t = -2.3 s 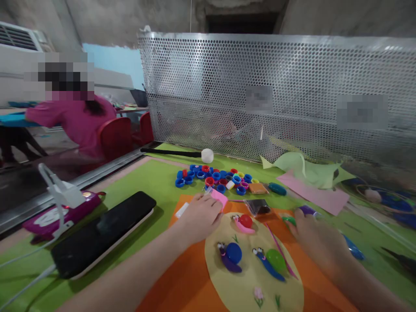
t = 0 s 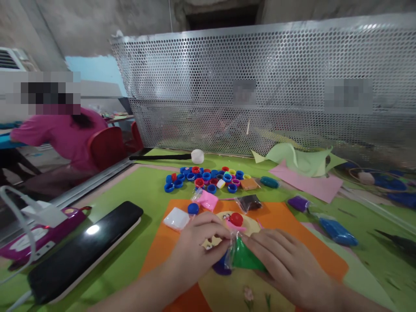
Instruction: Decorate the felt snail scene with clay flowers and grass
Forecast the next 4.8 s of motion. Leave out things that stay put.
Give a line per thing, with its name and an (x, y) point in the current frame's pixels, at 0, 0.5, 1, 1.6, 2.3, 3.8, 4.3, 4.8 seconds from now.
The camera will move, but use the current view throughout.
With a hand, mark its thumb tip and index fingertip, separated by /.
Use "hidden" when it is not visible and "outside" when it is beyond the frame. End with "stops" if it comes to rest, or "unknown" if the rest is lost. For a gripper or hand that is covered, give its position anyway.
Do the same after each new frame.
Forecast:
small plastic bag of green clay: (246, 255) (249, 256) (257, 242) (267, 204) (264, 205) (266, 202) (268, 207) (268, 207)
left hand: (226, 238)/(231, 245) (225, 243)/(231, 253) (218, 215)/(214, 230) (223, 247)/(233, 217) (244, 252)/(245, 210) (230, 227)/(223, 202) (243, 248)/(231, 206) (246, 250)/(239, 217)
right hand: (261, 256)/(244, 243) (261, 262)/(245, 241) (262, 243)/(252, 226) (262, 209)/(261, 195) (260, 208)/(259, 199) (268, 210)/(267, 194) (248, 252)/(243, 241) (253, 244)/(249, 248)

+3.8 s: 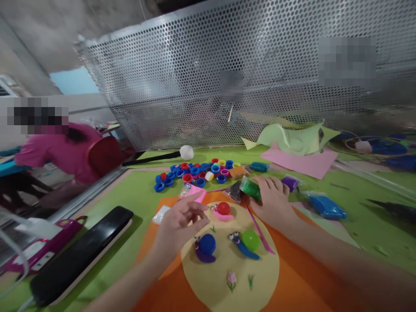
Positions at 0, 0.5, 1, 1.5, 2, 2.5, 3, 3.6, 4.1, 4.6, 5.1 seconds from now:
left hand: (208, 218)/(203, 195) (217, 238)/(209, 198) (219, 240)/(214, 208) (213, 251)/(209, 204) (208, 263)/(205, 201) (219, 285)/(224, 227) (216, 298)/(228, 227) (217, 291)/(236, 234) (217, 288)/(222, 222) (230, 300)/(245, 239) (214, 302)/(219, 222)
right hand: (254, 196)/(252, 180) (222, 240)/(218, 231) (226, 232)/(221, 237) (229, 227)/(232, 231) (220, 238)/(238, 244) (214, 259)/(239, 262) (214, 254)/(240, 258) (216, 254)/(237, 262) (222, 251)/(241, 255) unknown

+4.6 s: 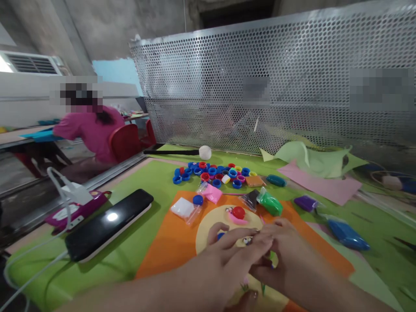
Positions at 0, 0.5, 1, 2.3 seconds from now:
left hand: (253, 293)/(273, 241) (250, 286)/(251, 219) outside/(270, 233) (258, 302)/(274, 241)

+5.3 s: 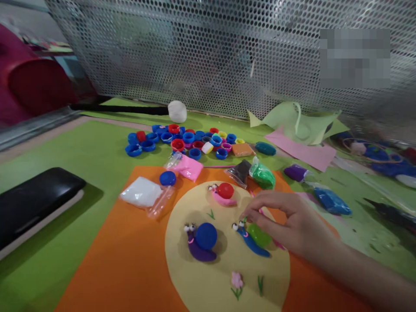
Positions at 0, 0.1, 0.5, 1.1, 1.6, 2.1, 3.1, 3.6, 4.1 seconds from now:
tiny piece of green clay: (244, 220) (244, 219) (246, 221) (252, 235) (254, 240) (256, 246) hidden hidden hidden
right hand: (245, 210)/(244, 221) (246, 210)/(245, 222) (247, 212)/(248, 226) (252, 231)/(258, 251) (255, 231)/(255, 254) (247, 256)/(257, 259) (248, 256)/(258, 259) (250, 262)/(254, 259) (249, 260)/(254, 260)

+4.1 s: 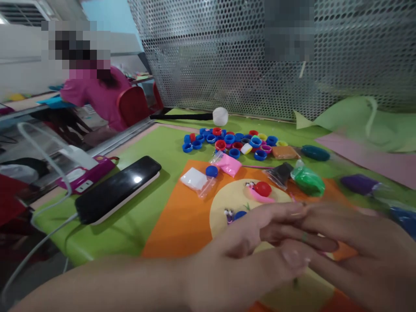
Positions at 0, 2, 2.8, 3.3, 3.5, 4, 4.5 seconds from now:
left hand: (326, 241)/(314, 206) outside/(351, 221) (295, 269)/(314, 245) (294, 259)/(312, 249) (291, 258)/(309, 251) (306, 253)/(325, 253) (295, 239)/(284, 184)

